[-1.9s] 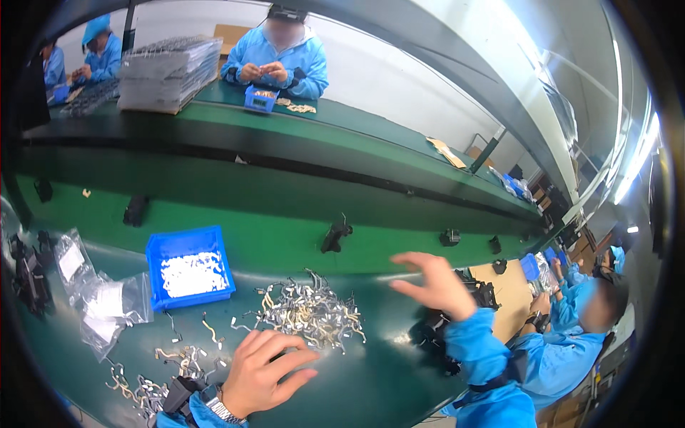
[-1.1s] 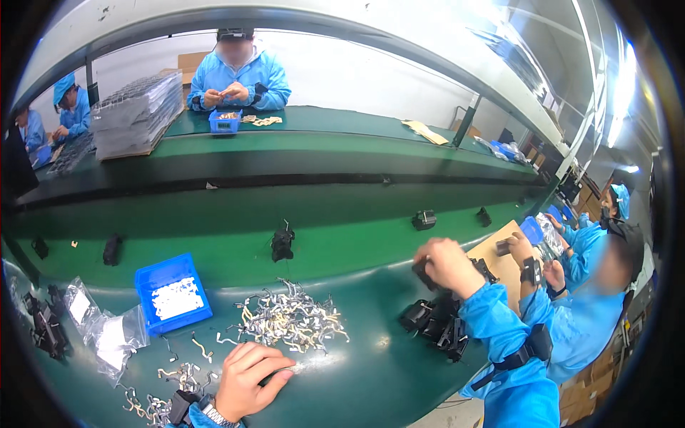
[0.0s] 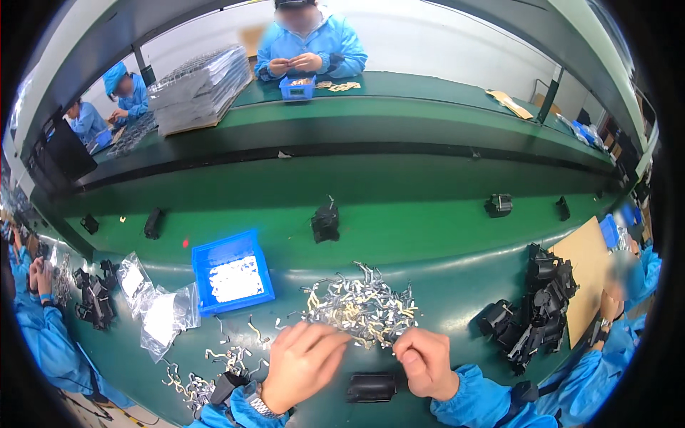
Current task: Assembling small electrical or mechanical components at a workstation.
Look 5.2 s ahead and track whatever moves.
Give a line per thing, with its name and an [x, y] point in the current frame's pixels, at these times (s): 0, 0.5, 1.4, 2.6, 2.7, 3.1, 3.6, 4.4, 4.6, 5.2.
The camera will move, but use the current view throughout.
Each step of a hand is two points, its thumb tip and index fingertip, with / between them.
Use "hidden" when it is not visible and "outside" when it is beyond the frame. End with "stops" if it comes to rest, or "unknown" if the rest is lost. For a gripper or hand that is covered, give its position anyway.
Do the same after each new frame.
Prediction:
small beige lever with spring: hidden [368, 346] [372, 360] [365, 364] [366, 368] [392, 357] [374, 402] [373, 402] [372, 401] [368, 397]
left hand: [343, 348]/[348, 339] [336, 353]/[346, 345] [360, 368]/[363, 360] [358, 370]/[355, 361] [358, 368]/[355, 361] [364, 400]/[366, 369] [365, 404]/[376, 369] stops
right hand: [396, 352]/[397, 356] [379, 352]/[378, 347] [374, 364]/[376, 360] [372, 365]/[373, 359] [371, 370]/[373, 362] [400, 372]/[400, 364] [397, 406]/[389, 404] [397, 403]/[389, 404] [395, 402]/[387, 402] [391, 402]/[376, 400]

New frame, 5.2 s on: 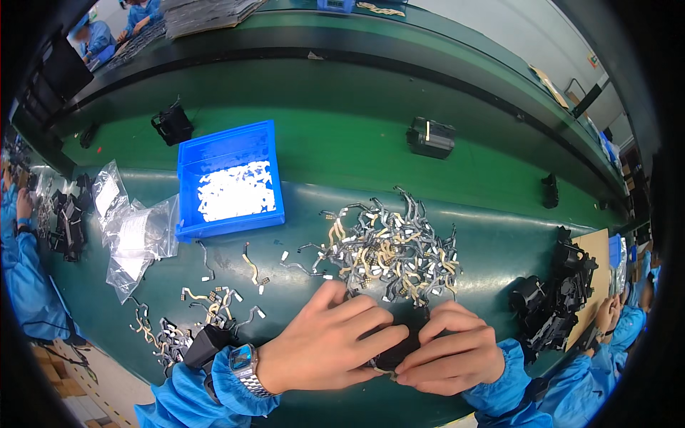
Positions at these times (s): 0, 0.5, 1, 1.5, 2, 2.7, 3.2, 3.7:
small beige lever with spring: [385, 371] [385, 371] [383, 370] [375, 368] [374, 362] [376, 355] stops
left hand: [374, 370]/[402, 336] [374, 374]/[400, 338] [374, 373]/[402, 337] [371, 370]/[402, 336] [356, 358]/[363, 350] [361, 343]/[353, 342] stops
right hand: [411, 379]/[398, 378] [400, 379]/[393, 382] [404, 377]/[393, 376] [387, 379]/[381, 375] [388, 371]/[385, 365] [381, 374]/[381, 337] [383, 371]/[383, 332] [384, 368]/[386, 331]

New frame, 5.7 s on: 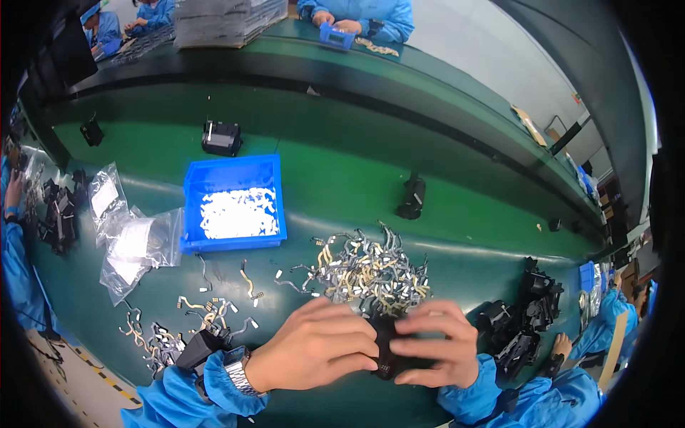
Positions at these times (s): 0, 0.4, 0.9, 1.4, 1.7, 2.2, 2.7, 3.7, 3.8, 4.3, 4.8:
black plastic housing: [390, 345] [463, 230] [452, 201] [437, 167] stops
black plastic housing: [412, 197] [412, 197] [412, 197] [397, 300] [386, 326] [384, 364] stops
small beige lever with spring: hidden hidden hidden hidden hidden hidden [378, 308] [392, 300] [393, 296] [424, 271] [413, 274]
left hand: [372, 365]/[370, 354] [361, 349]/[367, 317] [373, 345]/[377, 324] [360, 327]/[360, 303] [359, 346]/[358, 311] [343, 376]/[355, 359] [347, 374]/[356, 358] [347, 374]/[358, 359] [348, 375]/[358, 359] [348, 382]/[361, 360] [361, 380]/[372, 346]
right hand: [392, 369]/[391, 347] [423, 259]/[445, 219] [401, 204]/[417, 150] [374, 322]/[408, 270] [347, 362]/[392, 284] [417, 315]/[414, 308] [377, 316]/[388, 303] [393, 297]/[401, 293] [397, 294]/[405, 291] [421, 280]/[427, 276] [409, 282]/[416, 276]

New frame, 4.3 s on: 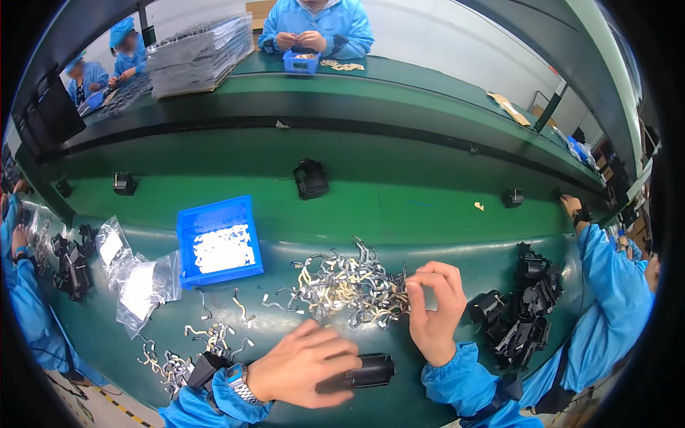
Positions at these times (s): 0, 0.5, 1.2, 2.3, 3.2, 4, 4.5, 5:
small beige lever with spring: [405, 278] [393, 282] hidden [374, 332] [356, 355] [369, 390] [371, 382] [360, 381]
left hand: [346, 389]/[354, 368] [355, 386]/[359, 353] [346, 359]/[345, 347] [258, 292]/[260, 290] [344, 356]/[344, 347] [352, 394]/[367, 354] stops
right hand: [403, 287]/[407, 282] [392, 290]/[396, 284] [367, 351]/[383, 333] [368, 343]/[372, 340] [364, 360]/[364, 352] [397, 394]/[388, 389] [396, 387]/[386, 380] [381, 393]/[369, 386]

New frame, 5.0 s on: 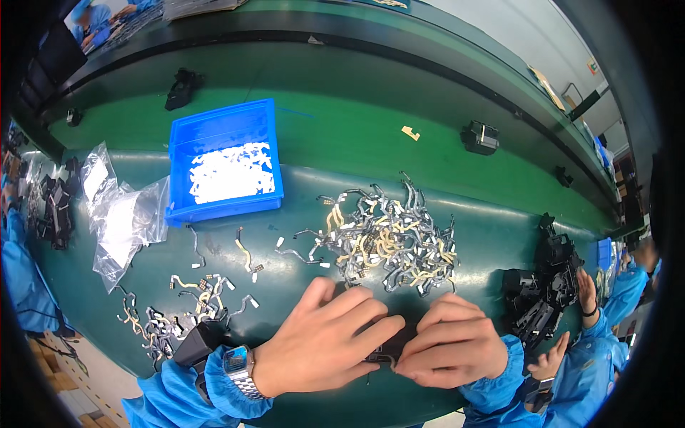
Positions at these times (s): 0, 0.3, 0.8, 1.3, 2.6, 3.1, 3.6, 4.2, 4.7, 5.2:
black plastic housing: [394, 342] [390, 343] [389, 338] [404, 350] [404, 330] [405, 324] [399, 330] [485, 130] [435, 106] [435, 106]
black plastic housing: [563, 175] [563, 175] [563, 175] [563, 175] [563, 175] [563, 175] [563, 175] [563, 175] [518, 148] [466, 164]
left hand: [372, 370]/[399, 327] [368, 367]/[401, 325] [357, 351]/[362, 339] [357, 343]/[356, 340] [366, 357]/[372, 345] [370, 355]/[378, 345] [377, 344]/[382, 331] [375, 324]/[379, 311] [384, 315]/[386, 306] [338, 282]/[346, 275]
right hand: [406, 375]/[397, 368] [399, 370]/[390, 361] [391, 368]/[383, 360] [386, 366]/[389, 336] [390, 363]/[394, 349] [387, 363]/[395, 354] [395, 356]/[400, 343] [434, 157]/[459, 125] [514, 135]/[536, 134] [465, 201]/[476, 115]

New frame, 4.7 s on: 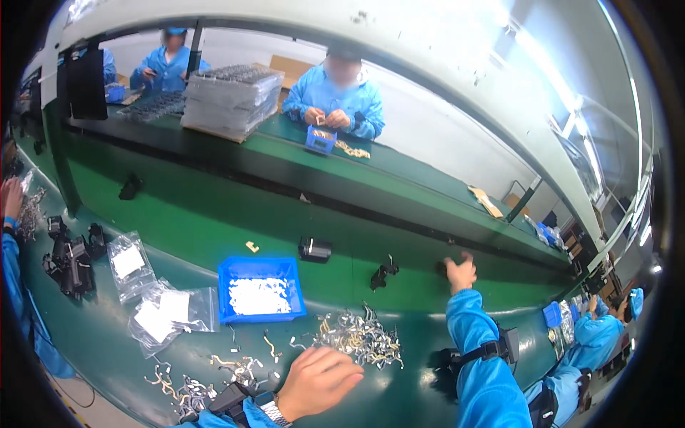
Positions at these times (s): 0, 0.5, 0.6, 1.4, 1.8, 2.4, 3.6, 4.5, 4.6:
black plastic housing: [449, 267] [409, 290] [391, 356] [369, 404] [359, 409] stops
small beige lever with spring: hidden [341, 355] [338, 349] [340, 366] [341, 374] [354, 389] stops
left hand: [358, 378]/[359, 372] [331, 359]/[335, 356] [329, 353]/[332, 348] [318, 363]/[321, 359] [326, 363]/[322, 364] [352, 390]/[348, 385] [349, 388]/[351, 380] [341, 387]/[356, 377] [341, 390]/[349, 382]
right hand: [444, 260]/[464, 254] [400, 313]/[406, 263] [395, 381]/[367, 341] [368, 408]/[350, 393] [353, 395]/[348, 383] [354, 393]/[359, 387] [358, 388]/[361, 384] stops

